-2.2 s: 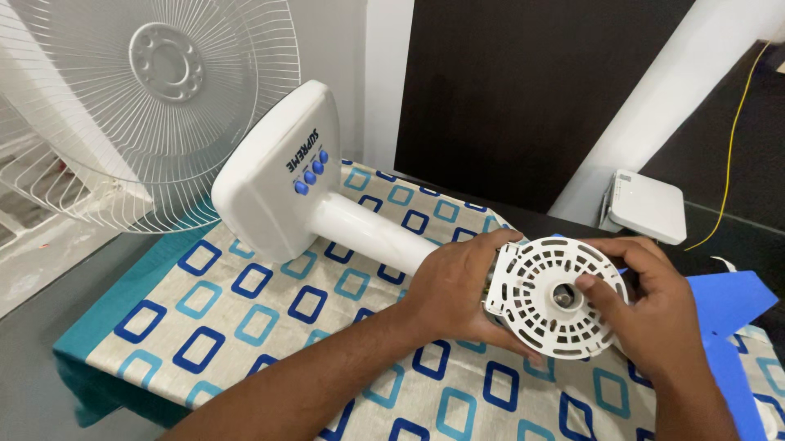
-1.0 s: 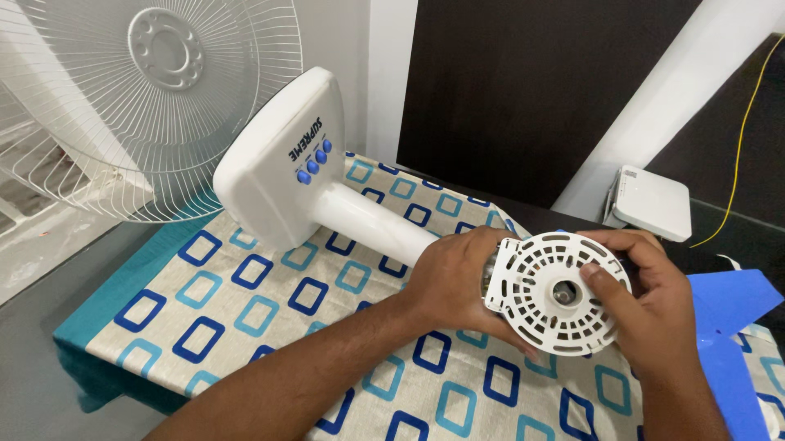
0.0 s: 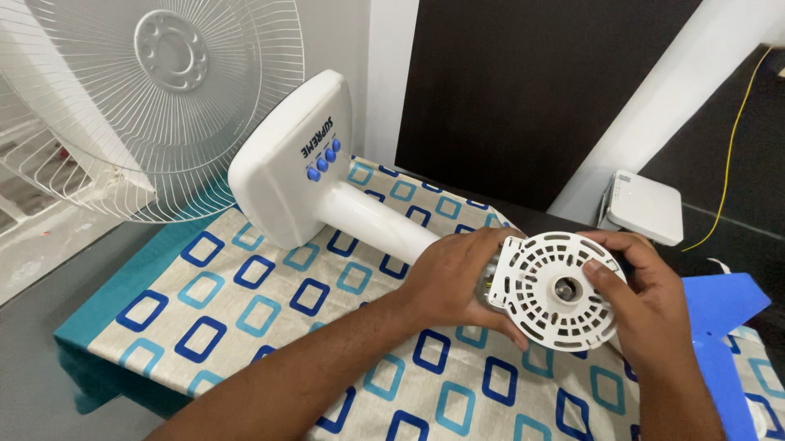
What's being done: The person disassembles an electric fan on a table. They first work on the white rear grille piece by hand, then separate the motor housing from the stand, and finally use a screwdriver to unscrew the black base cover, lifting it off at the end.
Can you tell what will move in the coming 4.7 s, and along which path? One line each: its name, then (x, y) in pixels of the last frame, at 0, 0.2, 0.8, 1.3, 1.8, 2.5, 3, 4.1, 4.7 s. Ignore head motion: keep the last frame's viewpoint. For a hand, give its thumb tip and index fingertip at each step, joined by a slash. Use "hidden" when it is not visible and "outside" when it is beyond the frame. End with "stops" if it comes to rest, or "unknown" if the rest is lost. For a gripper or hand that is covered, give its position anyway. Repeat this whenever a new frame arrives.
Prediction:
left hand: (523, 349)/(516, 240) (524, 352)/(514, 246) (529, 350)/(508, 258) (535, 347)/(511, 256) (529, 349)/(492, 272) (527, 344)/(504, 252) (531, 346)/(513, 244) (525, 360)/(517, 250) (531, 346)/(520, 260)
right hand: (592, 267)/(590, 249) (572, 239)/(574, 242) (503, 213)/(522, 256) (503, 209)/(520, 246) (475, 243)/(523, 256) (487, 215)/(513, 244) (560, 205)/(571, 241) (540, 220)/(559, 257) (535, 228)/(549, 257)

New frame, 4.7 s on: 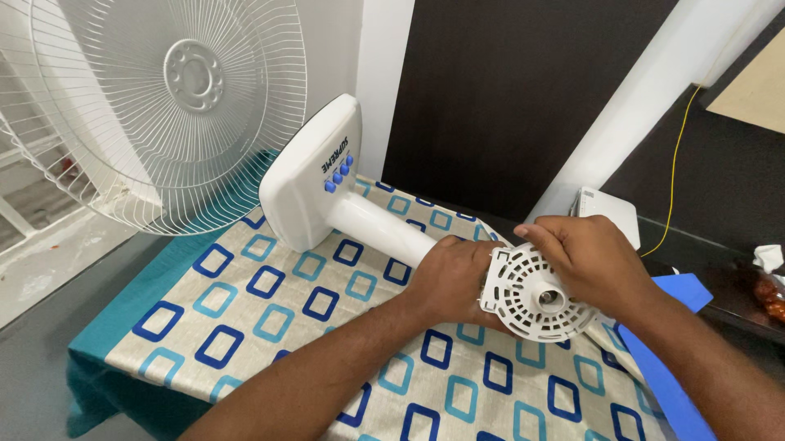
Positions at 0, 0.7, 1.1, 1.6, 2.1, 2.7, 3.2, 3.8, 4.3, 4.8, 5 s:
white table fan body with base and motor: (385, 232) (386, 230) (385, 230) (385, 233) (384, 230) (386, 234) (384, 233) (388, 227) (390, 229) (406, 237) (407, 242)
round white slotted motor cover: (545, 293) (548, 290) (550, 290) (576, 264) (648, 346) (610, 372) (580, 369) stops
left hand: (518, 338)/(505, 262) (519, 336)/(505, 258) (520, 336)/(506, 261) (519, 344)/(506, 254) (515, 344)/(507, 256) (516, 348)/(509, 260) (512, 349)/(507, 255) (480, 333)/(489, 228) (429, 291)/(441, 242) (470, 294)/(469, 250) (473, 300)/(472, 253)
right hand: (518, 233)/(531, 258) (579, 246)/(581, 260) (583, 290)/(597, 287) (633, 254)/(616, 252) (702, 354)/(693, 362) (645, 375)/(667, 387) (516, 358)/(592, 271) (516, 309)/(572, 262) (514, 316)/(585, 268) (561, 314)/(625, 279) (570, 312)/(623, 282)

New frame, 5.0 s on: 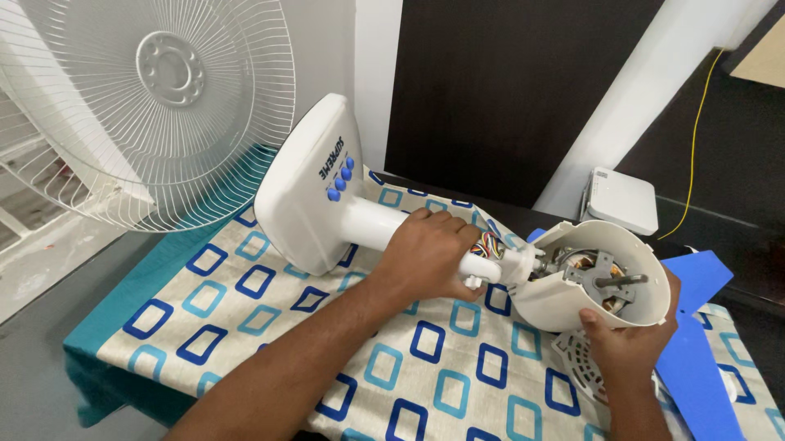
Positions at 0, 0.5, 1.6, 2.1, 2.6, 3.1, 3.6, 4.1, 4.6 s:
white table fan body with base and motor: (405, 233) (401, 233) (410, 237) (402, 237) (403, 247) (408, 249) (373, 267) (345, 246) (347, 236)
left hand: (474, 292)/(472, 242) (480, 310)/(463, 246) (402, 155)/(329, 95) (284, 139)/(333, 150) (301, 157)/(334, 163) (318, 163)/(337, 167) (223, 183)/(272, 204) (158, 310)/(197, 292) (241, 324)/(255, 314)
right hand: (578, 302)/(635, 269) (572, 294)/(628, 259) (567, 296)/(622, 263) (561, 297)/(617, 254) (561, 301)/(620, 258) (569, 299)/(624, 258) (555, 206)/(552, 190) (433, 91)/(391, 112) (359, 78)/(324, 105)

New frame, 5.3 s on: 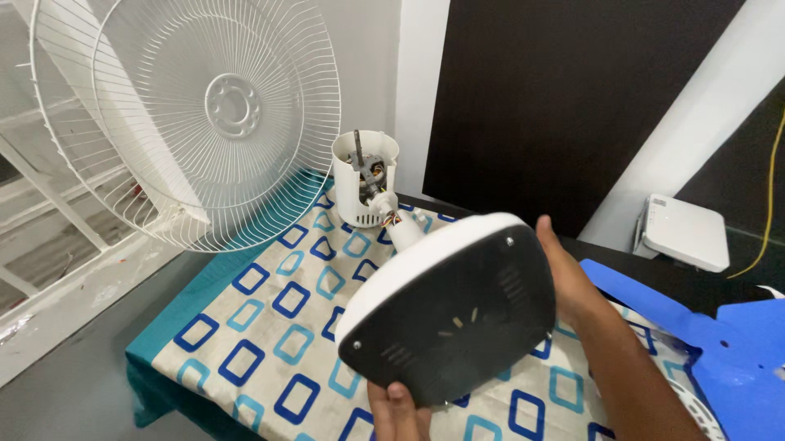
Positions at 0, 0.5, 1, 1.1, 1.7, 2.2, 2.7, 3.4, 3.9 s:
white table fan body with base and motor: (415, 251) (464, 262) (492, 273) (493, 275) (465, 267) (457, 261) (461, 263) (481, 282) (476, 293)
small blue screwdriver: hidden hidden hidden hidden hidden hidden (607, 296) (574, 369) (515, 438)
left hand: (385, 372)/(380, 343) (431, 390)/(396, 347) (496, 348)/(472, 299) (486, 367)/(463, 319) (491, 425)/(465, 332) (474, 413)/(456, 341) (493, 396)/(465, 335) (501, 404)/(470, 339) (483, 411)/(466, 349)
right hand: (542, 224)/(503, 238) (583, 302)/(556, 285) (578, 306)/(578, 293) (583, 307)/(585, 289) (569, 294)/(559, 281) (576, 295)/(564, 281) (614, 296)/(609, 269) (614, 360)/(589, 319) outside/(519, 422)

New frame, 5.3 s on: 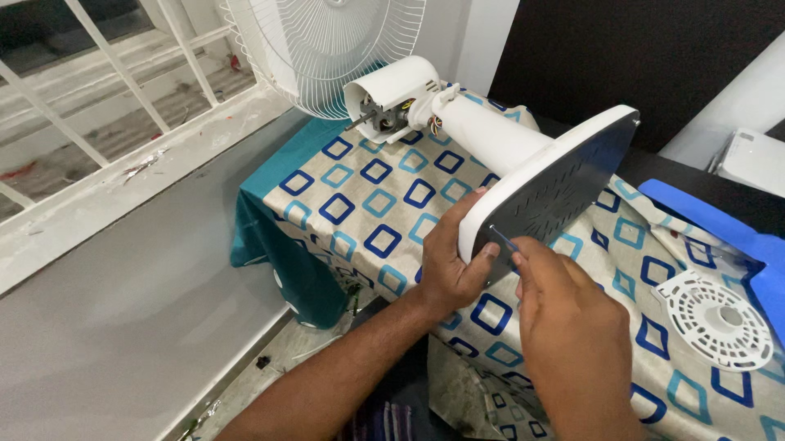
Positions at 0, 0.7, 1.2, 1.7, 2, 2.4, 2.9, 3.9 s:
right hand: (518, 270)/(519, 247) (520, 267)/(517, 241) (522, 250)/(509, 244) (521, 243)/(510, 241) (517, 244)/(514, 238) (516, 245)/(510, 238) (516, 240)/(507, 261) (512, 242)/(495, 265)

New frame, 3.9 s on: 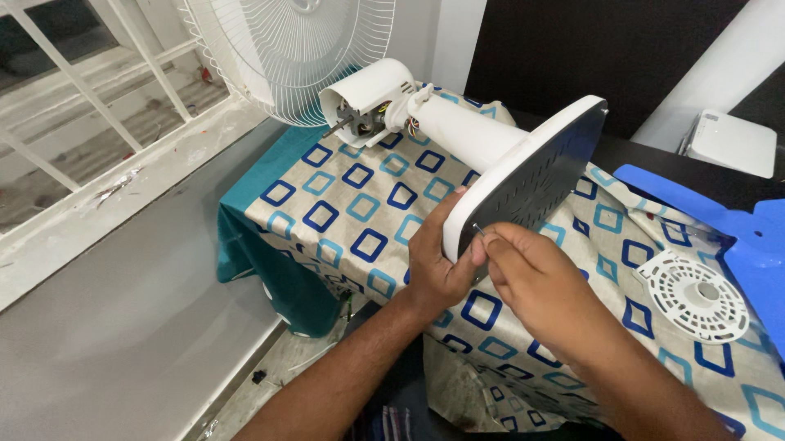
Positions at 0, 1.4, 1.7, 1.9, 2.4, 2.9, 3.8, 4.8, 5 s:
right hand: (490, 240)/(475, 263) (489, 236)/(470, 260) (490, 235)/(485, 257) (491, 238)/(482, 259) (494, 249)/(491, 229) (490, 240)/(496, 239) (491, 261)/(493, 236) (495, 244)/(499, 248) (498, 239)/(498, 248)

